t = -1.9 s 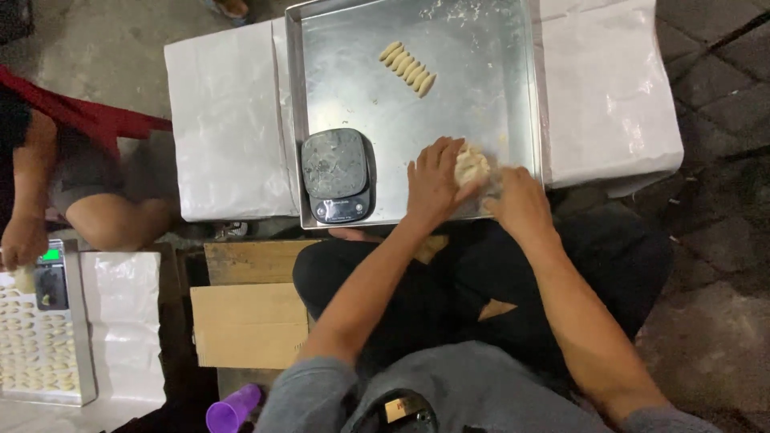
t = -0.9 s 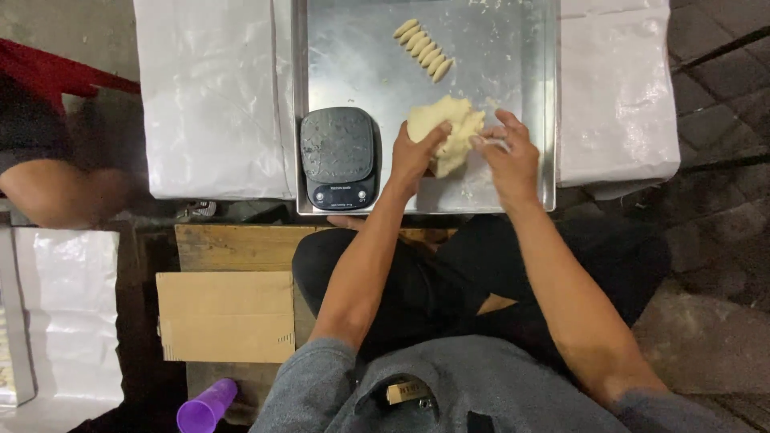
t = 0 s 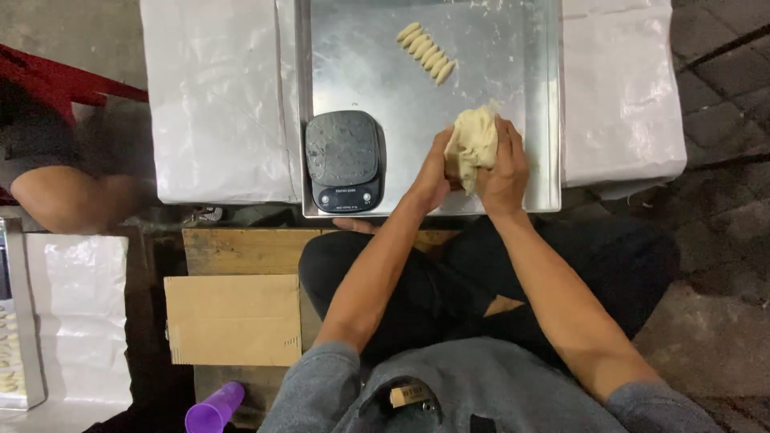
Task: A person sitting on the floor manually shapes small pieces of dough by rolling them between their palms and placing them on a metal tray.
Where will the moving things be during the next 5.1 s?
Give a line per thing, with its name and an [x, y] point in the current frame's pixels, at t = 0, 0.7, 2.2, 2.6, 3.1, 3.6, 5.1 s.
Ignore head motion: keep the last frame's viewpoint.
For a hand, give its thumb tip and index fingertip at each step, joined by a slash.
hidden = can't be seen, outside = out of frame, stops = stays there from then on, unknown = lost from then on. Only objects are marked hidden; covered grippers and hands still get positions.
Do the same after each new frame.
large lump of dough: [473, 144] [456, 146] [459, 152] [466, 143] [472, 157] [471, 151] [470, 151]
left hand: [459, 118]/[454, 137] [465, 127]/[434, 131] [466, 118]/[455, 118] [467, 101]/[453, 124] [466, 112]/[452, 115] [486, 158]/[452, 130] [468, 105]/[466, 116]
right hand: [488, 149]/[494, 112] [455, 167]/[478, 133] [442, 150]/[452, 109] [456, 128]/[465, 123] [479, 135]/[498, 94] [491, 136]/[500, 125] [479, 129]/[477, 108]

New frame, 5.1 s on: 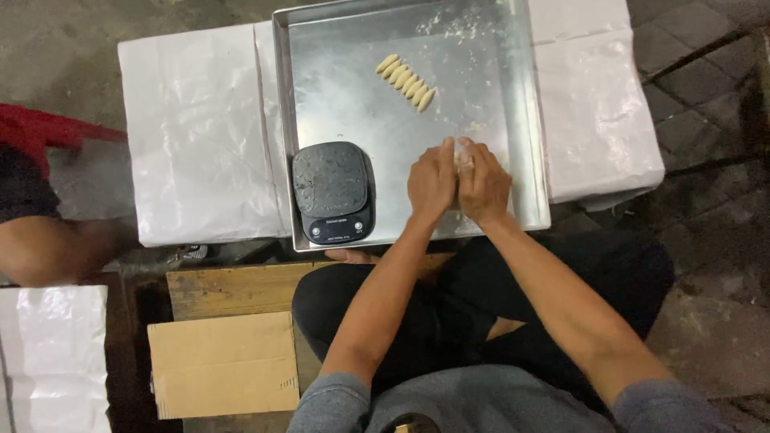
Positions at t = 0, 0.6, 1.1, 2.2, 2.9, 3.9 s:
large lump of dough: [461, 180] [454, 195] [466, 176] [450, 180] [450, 180] [461, 184]
left hand: [457, 138]/[455, 147] [451, 146]/[445, 169] [465, 176]/[459, 146] [416, 158]/[418, 152] [417, 127]/[418, 121] [454, 173]/[459, 156]
right hand: [469, 159]/[464, 139] [466, 160]/[462, 168] [480, 157]/[465, 144] [510, 136]/[498, 132] [472, 140]/[473, 138] [468, 170]/[467, 160]

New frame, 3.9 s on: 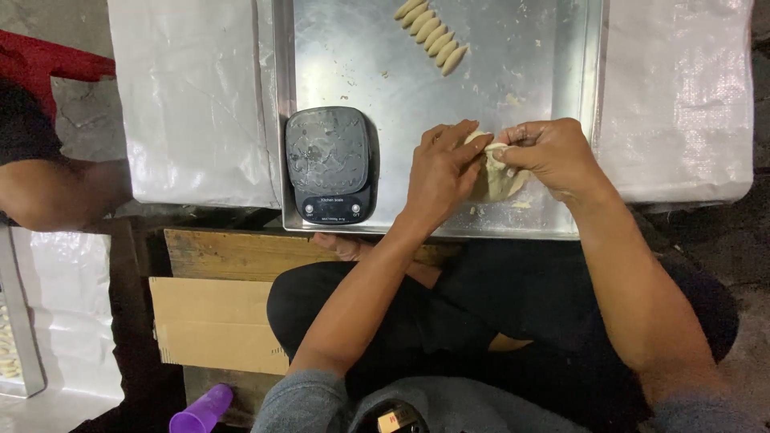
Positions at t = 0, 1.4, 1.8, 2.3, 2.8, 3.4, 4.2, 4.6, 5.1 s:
large lump of dough: [491, 168] [467, 166] [489, 172] [468, 169] [477, 168] stops
small piece of dough: hidden hidden [345, 129] [345, 129] [346, 129] [469, 138] [470, 142] [471, 132] [471, 143]
left hand: [482, 159]/[491, 138] [358, 129]/[356, 122] [472, 161]/[483, 136] [462, 133]/[453, 116] [348, 138]/[340, 129] [468, 150]/[460, 127] [457, 140]/[454, 140] [470, 137]/[465, 130] [456, 144]/[460, 140]
right hand: [500, 156]/[502, 142] [492, 157]/[488, 137] [493, 157]/[496, 142] [492, 131]/[480, 124] [492, 123]/[487, 117] [476, 143]/[479, 125] [472, 153]/[475, 124] [474, 147]/[473, 131] [479, 152]/[484, 130]

